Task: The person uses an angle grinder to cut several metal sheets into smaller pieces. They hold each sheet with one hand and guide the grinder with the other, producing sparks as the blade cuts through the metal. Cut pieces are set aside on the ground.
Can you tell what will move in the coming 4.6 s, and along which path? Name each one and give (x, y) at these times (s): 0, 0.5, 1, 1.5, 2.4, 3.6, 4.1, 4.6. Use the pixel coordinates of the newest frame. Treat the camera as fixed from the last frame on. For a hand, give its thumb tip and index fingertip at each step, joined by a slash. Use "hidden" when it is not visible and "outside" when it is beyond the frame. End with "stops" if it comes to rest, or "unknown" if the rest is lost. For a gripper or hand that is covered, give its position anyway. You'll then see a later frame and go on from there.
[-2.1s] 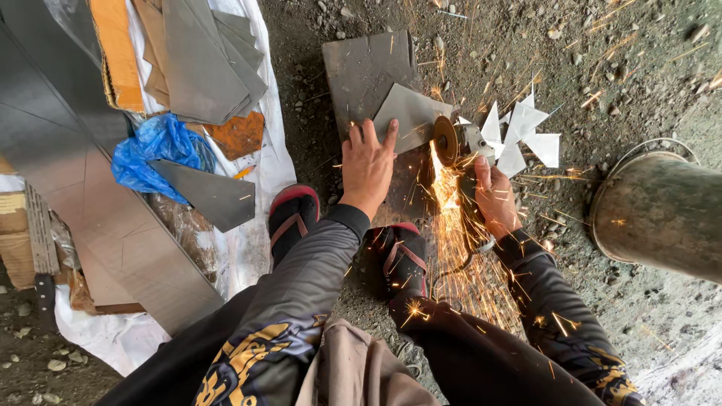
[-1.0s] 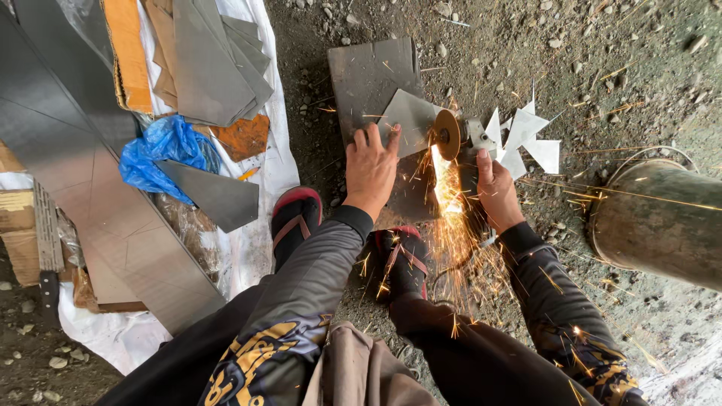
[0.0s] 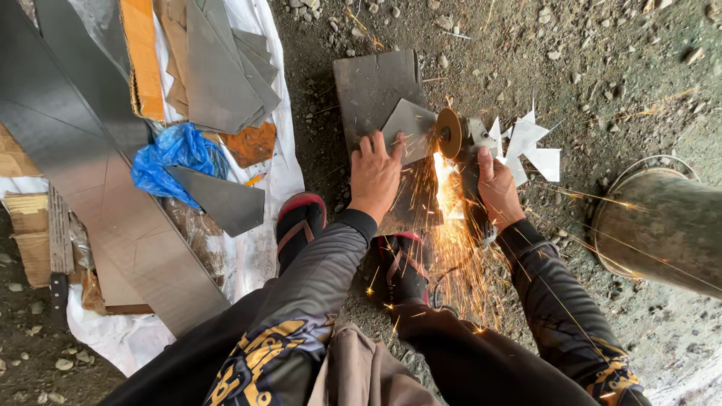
angle grinder: (475, 165) (473, 163) (469, 168) (470, 160) (516, 213) (484, 255) (481, 245) (462, 234)
kite-shaped metal piece: (407, 130) (407, 130) (407, 132) (405, 129) (414, 115) hidden hidden hidden
kite-shaped metal piece: (227, 202) (227, 202) (227, 202) (227, 202) (227, 202) (227, 202) (194, 169) (195, 160)
left hand: (392, 159)/(398, 132) (394, 160)/(400, 134) (388, 158)/(398, 131) (388, 158)/(398, 131) (393, 148)/(369, 124) (295, 141)/(317, 108) (179, 161)/(175, 171) (183, 156)/(183, 153)
right hand: (484, 150)/(480, 166) (483, 148)/(477, 173) (479, 149)/(473, 163) (479, 144)/(473, 168) (534, 199)/(512, 213) (513, 242)/(481, 245) (398, 270)/(376, 275) (355, 309)/(339, 316)

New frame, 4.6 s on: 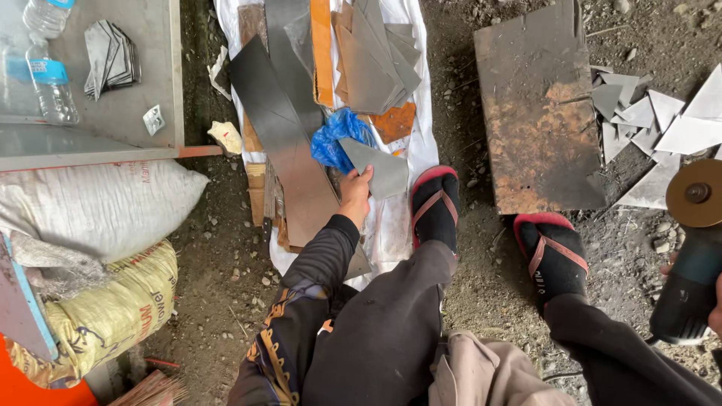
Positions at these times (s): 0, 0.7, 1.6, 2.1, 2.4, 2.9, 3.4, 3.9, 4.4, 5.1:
angle grinder: (694, 250) (695, 263) (699, 245) (711, 273) (702, 288) (697, 254) (690, 244) (710, 220) outside outside
kite-shaped metal piece: (378, 168) (359, 169) (364, 99) (409, 107) stops
long metal sheet: (296, 160) (296, 160) (296, 160) (301, 165) (295, 165) (290, 167) (297, 176) (260, 186) (390, 122) (557, 110)
long metal sheet: hidden hidden hidden hidden hidden hidden (346, 185) (317, 183) (332, 136) (332, 136)
left hand: (371, 165)/(372, 164) (350, 174)/(349, 177) (349, 94)/(342, 82) (329, 212)/(302, 221) (335, 222)/(312, 234) (331, 233)/(331, 243) (338, 231)/(337, 245) (282, 229)/(286, 231) (447, 166)/(457, 164) (484, 104)/(475, 83)
right hand: (514, 318)/(498, 324) (517, 313)/(502, 320) outside/(709, 233) (720, 227)/(671, 239) (699, 226)/(658, 242) (695, 238)/(660, 253) (679, 190)/(651, 210) outside/(706, 203) outside outside

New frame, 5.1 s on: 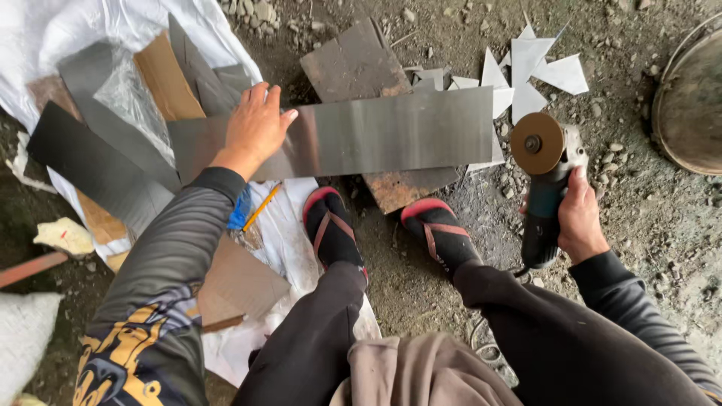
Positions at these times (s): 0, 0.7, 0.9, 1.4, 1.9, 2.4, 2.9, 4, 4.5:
angle grinder: (546, 186) (521, 177) (519, 175) (508, 163) (497, 156) (495, 152) (486, 149) (484, 145) (489, 142)
long metal sheet: (336, 136) (362, 155) (361, 148) (378, 135) (375, 129) (387, 139) (391, 143) stops
left hand: (300, 119)/(285, 102) (310, 154)/(292, 167) (316, 155)/(301, 173) (334, 138)/(319, 160) (337, 132)/(327, 153) (352, 164)/(346, 187) (360, 174)/(358, 196) (378, 164)/(369, 181) (379, 164)/(370, 182)
right hand: (583, 164)/(544, 170) (549, 152)/(517, 168) (543, 151)/(514, 167) (531, 142)/(505, 158) (515, 133)/(493, 149) (511, 127)/(492, 148) (492, 127)/(490, 146) (485, 126)/(486, 140) (491, 125)/(495, 138)

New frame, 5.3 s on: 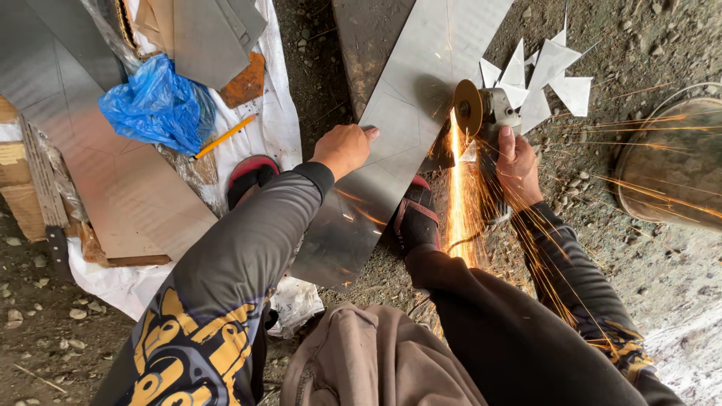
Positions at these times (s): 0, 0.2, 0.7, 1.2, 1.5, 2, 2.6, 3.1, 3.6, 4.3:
angle grinder: (492, 143) (493, 142) (492, 138) (493, 139) (494, 133) (492, 128) stops
right hand: (506, 129)/(496, 141) (507, 127)/(494, 142) (507, 123)/(496, 140) (507, 123)/(500, 143) (508, 117)/(496, 132) (507, 111)/(494, 125) (506, 112)/(500, 132) (507, 111)/(497, 128) stops

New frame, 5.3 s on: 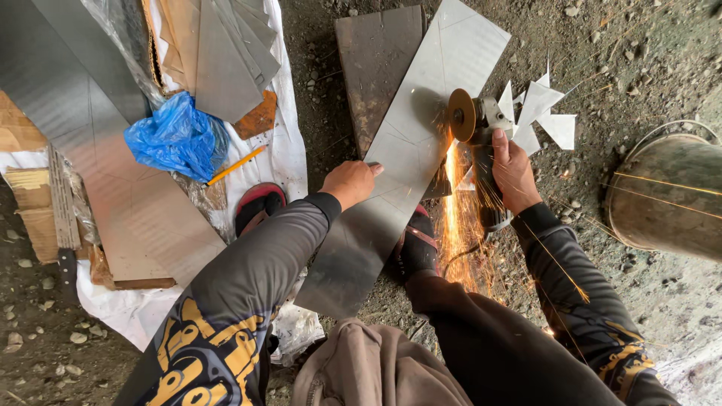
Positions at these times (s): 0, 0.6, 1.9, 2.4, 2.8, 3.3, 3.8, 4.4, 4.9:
angle grinder: (486, 151) (487, 147) (489, 141) stops
left hand: (380, 167)/(367, 180) (381, 168)/(366, 184) (382, 168)/(365, 184) (383, 168)/(367, 183) (383, 169)/(369, 183) (382, 173)/(365, 189) (384, 177)/(364, 196) stops

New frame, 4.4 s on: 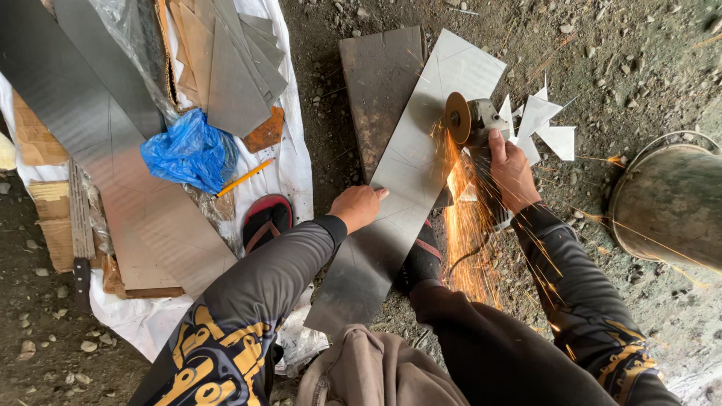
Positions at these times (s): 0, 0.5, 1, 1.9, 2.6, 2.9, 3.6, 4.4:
long metal sheet: (405, 177) (405, 178) (405, 179) (404, 184) (405, 184) (406, 188) stops
right hand: (494, 133)/(488, 148) (495, 131)/(489, 149) (496, 133)/(491, 152) (492, 133)/(489, 152) (493, 134)/(492, 161) stops

